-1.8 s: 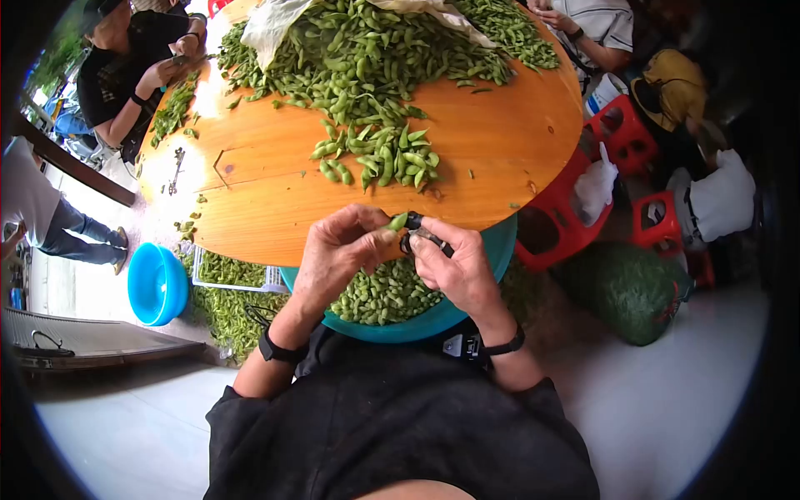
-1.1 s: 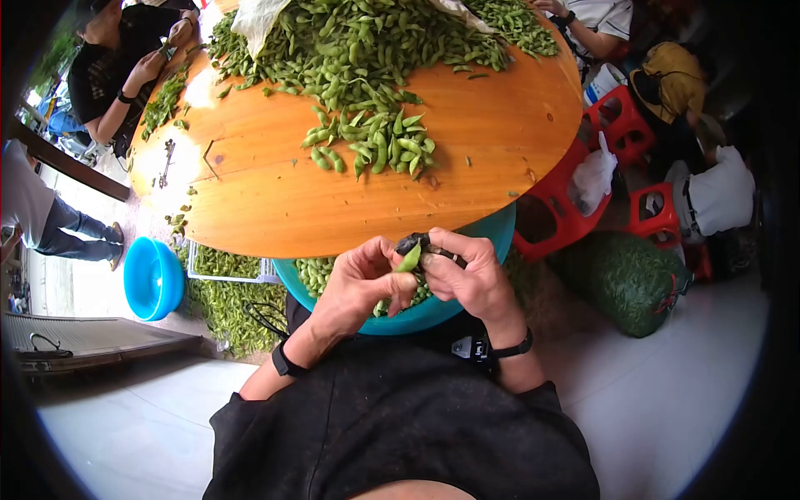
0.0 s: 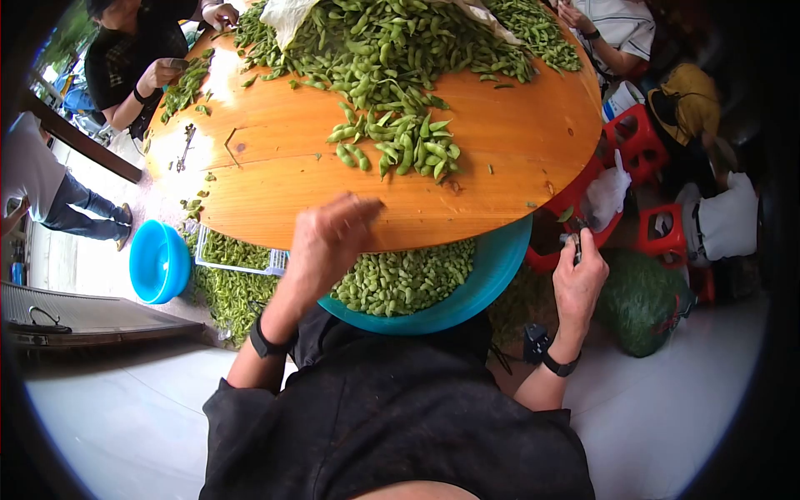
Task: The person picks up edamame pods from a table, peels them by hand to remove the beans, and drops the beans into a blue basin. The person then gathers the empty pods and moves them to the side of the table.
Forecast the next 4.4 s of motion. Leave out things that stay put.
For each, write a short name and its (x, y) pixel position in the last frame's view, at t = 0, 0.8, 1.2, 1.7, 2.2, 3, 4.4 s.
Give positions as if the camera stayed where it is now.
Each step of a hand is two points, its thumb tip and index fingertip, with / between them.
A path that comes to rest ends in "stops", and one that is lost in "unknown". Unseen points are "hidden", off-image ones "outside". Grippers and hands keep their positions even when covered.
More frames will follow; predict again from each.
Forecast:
small black peeling blade: (576, 240) (467, 228) (448, 240) (441, 258) (437, 255) (440, 250) (442, 271)
green edamame pod: (361, 159) (389, 192) (432, 245) (431, 273) (425, 261) stops
left hand: (362, 220)/(377, 209) (395, 204)/(401, 187) (421, 255)/(422, 251) (418, 273)/(422, 273) (422, 268)/(421, 275) (414, 273)/(418, 275) (419, 273)/(411, 282)
right hand: (570, 241)/(573, 234) (465, 243)/(459, 222) (446, 259)/(435, 240) (449, 272)/(434, 271) (434, 272)/(432, 257) (441, 261)/(430, 261) (437, 279)/(435, 278)

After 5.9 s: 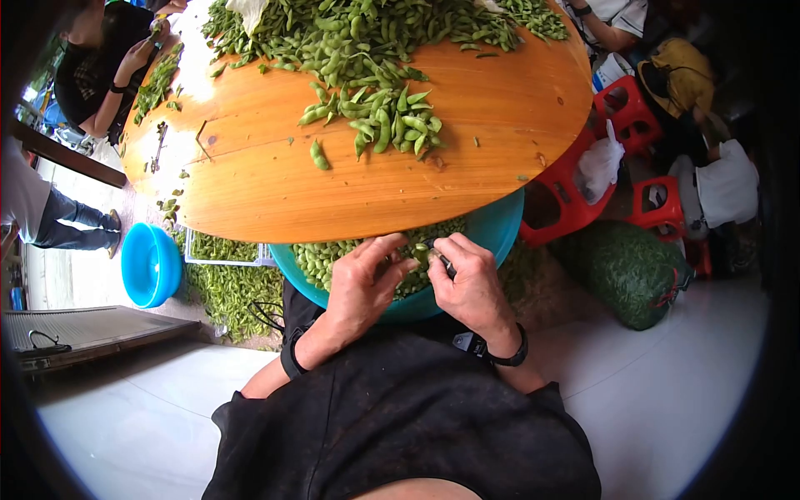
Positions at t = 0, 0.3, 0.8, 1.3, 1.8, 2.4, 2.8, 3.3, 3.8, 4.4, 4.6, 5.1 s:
small black peeling blade: (438, 252) (438, 265) (475, 250) (552, 222) (434, 230) (429, 244) (425, 246) (427, 244) (423, 245) (461, 230) (582, 219) (519, 226)
green edamame pod: (419, 252) (423, 260) (454, 250) hidden hidden hidden hidden hidden hidden hidden hidden hidden
green edamame pod: (319, 155) (319, 155) (319, 155) (321, 155) (415, 240) (419, 261) (400, 248) (399, 250) (403, 272) (438, 258) (556, 198) hidden
left hand: (406, 263)/(400, 240) (411, 263)/(416, 241) (382, 273)/(389, 261) (308, 162)/(316, 146) (415, 257)/(404, 247) (417, 275)/(408, 267) (406, 250)/(404, 273) (399, 252)/(409, 253) (411, 276)/(413, 272) (391, 271)/(407, 265) (383, 235)/(391, 218) (320, 166)/(317, 161)
right hand: (436, 258)/(435, 247) (434, 265)/(430, 256) (476, 258)/(473, 249) (551, 222)/(551, 214) (434, 249)/(423, 237) (437, 265)/(423, 265) (425, 258)/(426, 254) (417, 276)/(425, 251) (419, 268)/(421, 248) (461, 249)/(455, 240) (575, 216)/(580, 213) (513, 228)/(513, 220)

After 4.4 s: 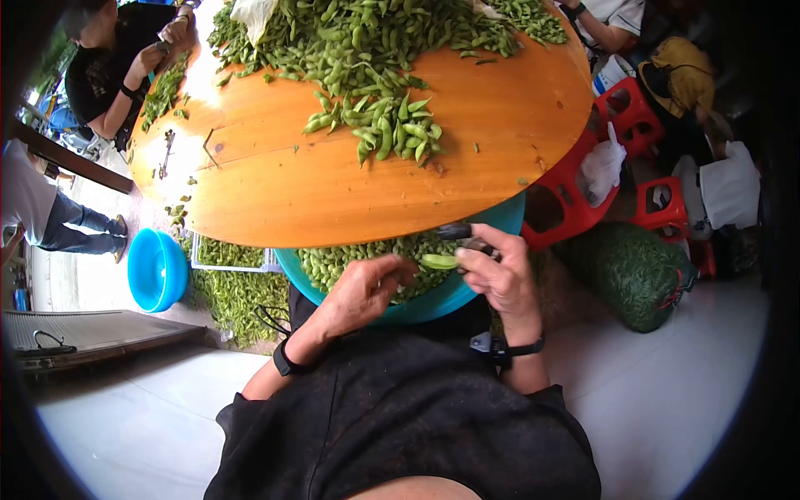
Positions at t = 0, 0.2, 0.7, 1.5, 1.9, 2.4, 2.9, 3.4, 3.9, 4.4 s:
small black peeling blade: (461, 234) (581, 222) (518, 229) (417, 222) (427, 242) (424, 266) (431, 258) (414, 251) (565, 224) (482, 224)
green edamame pod: (439, 261) (555, 202) hidden hidden hidden hidden hidden hidden hidden hidden
green edamame pod: hidden hidden (326, 155) (405, 226) (417, 254) (413, 269) (416, 267) (400, 257) (555, 213) hidden
green edamame pod: hidden hidden hidden (332, 162) (332, 162) (332, 162) (332, 162) (332, 162) (332, 162) (357, 182)
left hand: (394, 274)/(409, 269) (385, 240)/(393, 223) (324, 173)/(321, 168) (394, 240)/(394, 242) (396, 256)/(406, 261) (418, 276)/(408, 265) (409, 266)/(423, 261) (399, 263)/(414, 250) (369, 250)/(380, 234) (343, 191)/(338, 184)
right hand: (461, 252)/(455, 244) (575, 219)/(580, 215) (512, 232)/(513, 223) (421, 235)/(405, 235) (433, 254)/(427, 261) (431, 280)/(429, 271) (434, 267)/(433, 262) (414, 270)/(413, 263) (561, 225)/(564, 217) (483, 236)/(479, 216)

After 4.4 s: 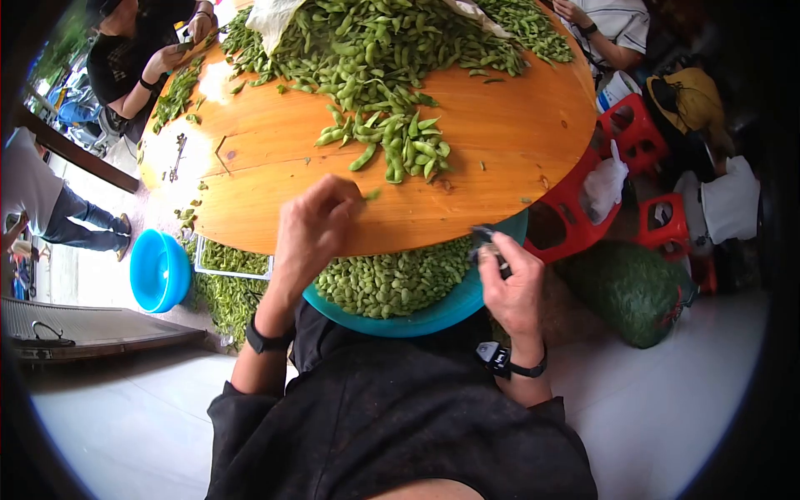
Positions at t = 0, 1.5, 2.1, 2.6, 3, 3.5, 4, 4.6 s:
small black peeling blade: (486, 240) (429, 264) (418, 264) (463, 250) (554, 242) (433, 243) (426, 255) (429, 270)
green edamame pod: (368, 196) (416, 270) (408, 272) (446, 261) hidden hidden hidden hidden
green edamame pod: (364, 157) (364, 157) (364, 157) (364, 157) (364, 154) (413, 243) (421, 262) (416, 271)
left hand: (354, 204)/(349, 197) (415, 280)/(415, 280) (407, 273)/(417, 277) (412, 291)/(429, 275) (356, 162)/(351, 150) (399, 255)/(397, 254) (410, 274)/(398, 273) (425, 281)/(410, 268)
right hand: (487, 251)/(483, 232) (434, 278)/(431, 269) (421, 279)/(420, 267) (464, 264)/(463, 257) (550, 250)/(553, 234) (429, 260)/(417, 250) (431, 263)/(416, 258) (428, 284)/(430, 278)

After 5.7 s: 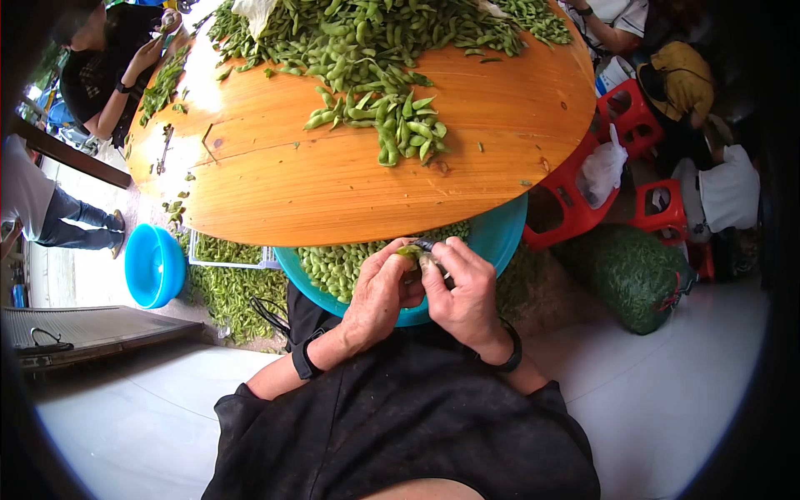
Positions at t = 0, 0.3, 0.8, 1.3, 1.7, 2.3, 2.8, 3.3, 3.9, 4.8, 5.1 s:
small black peeling blade: (422, 246) (439, 248) (555, 207) (536, 221) (424, 221) (430, 236) (428, 253) (427, 253) (428, 255) (510, 224) (443, 229)
green edamame pod: (409, 252) (420, 261) (535, 194) hidden hidden hidden hidden hidden hidden hidden hidden
green edamame pod: hidden hidden hidden (372, 149) (395, 233) (407, 245) (412, 251) (421, 265) (422, 261) hidden hidden
long green edamame pod: hidden hidden hidden (388, 154) (384, 187) (384, 187) (384, 187) (384, 187) (384, 187) (386, 182) (432, 227)
left hand: (407, 256)/(425, 252) (409, 259)/(425, 266) (409, 275)/(420, 265) (368, 171)/(369, 165) (389, 227)/(390, 226) (411, 263)/(412, 259) (407, 264)/(403, 268) (409, 264)/(408, 280) (417, 263)/(408, 284) (376, 196)/(377, 183) (415, 242)/(411, 237)
right hand: (431, 260)/(429, 249) (437, 263)/(430, 262) (547, 217)/(550, 209) (533, 228)/(533, 214) (423, 240)/(407, 224) (434, 251)/(417, 242) (429, 268)/(414, 259) (435, 272)/(424, 271) (424, 270)/(421, 262) (507, 234)/(506, 227) (445, 245)/(427, 232)

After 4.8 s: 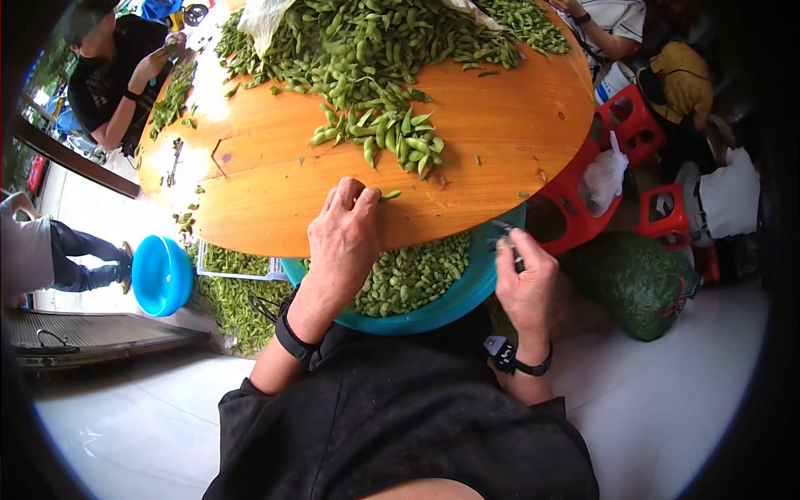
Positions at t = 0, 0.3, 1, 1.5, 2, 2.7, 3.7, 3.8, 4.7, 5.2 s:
small black peeling blade: (506, 235) (439, 240) (429, 261) (426, 290) (423, 262) (418, 257) (557, 245) (550, 239) (442, 228) (432, 241)
long green edamame pod: (385, 196) (428, 239) (421, 269) (410, 302) (409, 267) (399, 258) (557, 204) hidden hidden hidden
green edamame pod: (370, 151) (370, 151) (370, 151) (370, 151) (370, 151) (370, 151) (370, 151) (369, 151) (431, 231) (423, 245)
left hand: (377, 210)/(377, 198) (413, 253)/(409, 248) (414, 291)/(411, 263) (410, 280)/(410, 282) (403, 270)/(413, 259) (394, 263)/(409, 254) (383, 191)/(378, 182) (372, 160)/(366, 153) (421, 235)/(417, 237) (411, 253)/(400, 240)
right hand: (503, 245)/(503, 238) (441, 256)/(424, 244) (431, 276)/(421, 277) (427, 300)/(423, 302) (424, 277)/(423, 266) (419, 272)/(419, 258) (557, 242)/(560, 231) (546, 244)/(549, 233) (440, 247)/(428, 232) (432, 254)/(419, 252)

